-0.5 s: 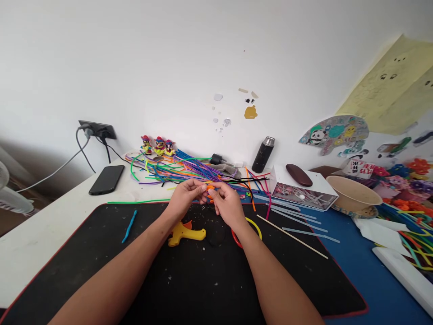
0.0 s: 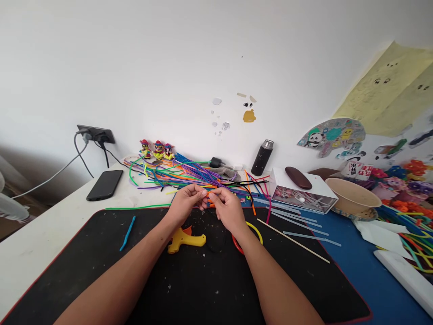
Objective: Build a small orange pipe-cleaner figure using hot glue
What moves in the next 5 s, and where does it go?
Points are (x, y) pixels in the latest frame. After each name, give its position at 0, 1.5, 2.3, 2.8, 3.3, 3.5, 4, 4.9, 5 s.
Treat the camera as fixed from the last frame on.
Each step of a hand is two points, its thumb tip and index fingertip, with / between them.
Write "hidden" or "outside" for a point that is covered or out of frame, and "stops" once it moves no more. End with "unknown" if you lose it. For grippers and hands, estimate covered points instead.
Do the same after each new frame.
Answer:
right hand: (210, 193)/(210, 197) (213, 188)/(211, 197) (211, 189)/(208, 197) (211, 189)/(208, 198) (211, 187)/(209, 198) (213, 186)/(210, 198) (217, 184)/(212, 199) (211, 188)/(207, 197) (211, 188)/(207, 198)

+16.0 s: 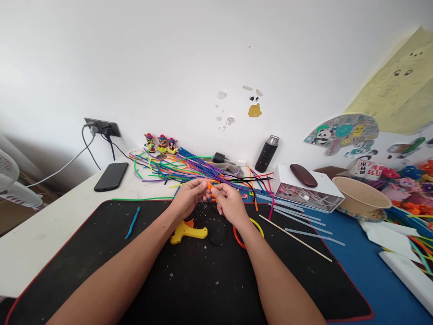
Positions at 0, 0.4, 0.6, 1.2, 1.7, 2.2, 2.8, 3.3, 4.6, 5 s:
orange pipe-cleaner piece: (210, 187) (210, 187) (211, 186) (186, 170) (197, 179) (203, 182) (206, 185) (211, 188) (198, 180) (198, 179)
orange pipe-cleaner piece: hidden hidden hidden (215, 199) (215, 199) (215, 197) (212, 192) (214, 192) hidden (206, 207)
left hand: (210, 183)/(211, 183) (212, 188)/(210, 185) (212, 188)/(211, 185) (185, 167)/(182, 170) (198, 173)/(195, 176) (204, 176)/(201, 181) (208, 181)/(208, 183) (214, 188)/(214, 183) (200, 176)/(200, 173) (199, 175)/(198, 173)
right hand: (211, 187)/(211, 192) (212, 187)/(212, 191) (212, 187)/(212, 191) (235, 175)/(232, 181) (219, 198)/(217, 200) (217, 199)/(217, 199) (212, 188)/(214, 191) (215, 186)/(215, 189) (193, 218)/(195, 209) (184, 245)/(188, 224)

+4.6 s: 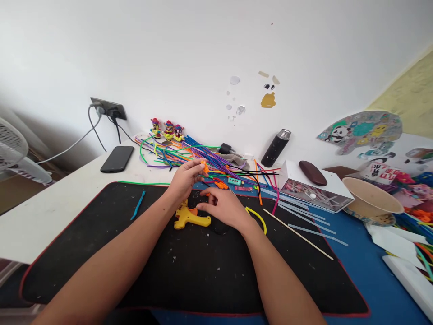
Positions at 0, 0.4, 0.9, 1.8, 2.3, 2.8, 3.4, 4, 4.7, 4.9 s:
orange pipe-cleaner piece: (205, 169) (205, 168) (189, 153) (200, 164) (205, 168) (210, 177) (218, 186) (211, 192) (203, 200) (203, 200)
yellow hot glue gun: (189, 217) (188, 216) (194, 199) (231, 172) stops
left hand: (207, 165)/(206, 162) (206, 164)/(205, 161) (189, 151)/(188, 148) (203, 162)/(201, 161) (208, 165)/(207, 164) (214, 175)/(216, 172) (224, 183)/(217, 192) (207, 199)/(215, 193) (223, 181)/(219, 187) (231, 188)/(226, 198)
right hand: (197, 206)/(200, 197) (187, 231)/(191, 211) (194, 208)/(195, 201) (231, 170)/(223, 176) (226, 173)/(221, 182) (236, 167)/(224, 174) (229, 170)/(224, 188) (229, 169)/(220, 185) (233, 168)/(224, 186) (234, 168)/(227, 185)

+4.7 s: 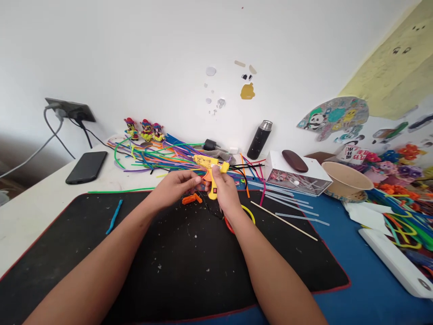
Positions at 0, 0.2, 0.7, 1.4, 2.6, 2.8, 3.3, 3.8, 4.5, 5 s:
yellow hot glue gun: (212, 169) (214, 168) (211, 164) (188, 153) (194, 157) (194, 157) (194, 157) (191, 158) (179, 153) (185, 154)
translucent glue stick: (294, 206) (294, 206) (294, 206) (294, 206) (291, 196) (289, 186) (250, 182) (250, 178) (230, 164) (239, 161)
left hand: (205, 180)/(202, 186) (213, 186)/(211, 196) (214, 181)/(209, 190) (197, 168)/(195, 177) (200, 171)/(198, 181) (202, 171)/(198, 181) (200, 171)/(197, 180) (196, 170)/(196, 178) (186, 165)/(186, 171) (190, 167)/(188, 174)
right hand: (214, 165)/(207, 184) (215, 164)/(211, 183) (214, 166)/(210, 183) (229, 181)/(227, 187) (292, 192)/(291, 192) (289, 179)/(289, 182) (251, 180)/(254, 182) (244, 178)/(242, 179) (225, 156)/(218, 164) (233, 152)/(224, 156)

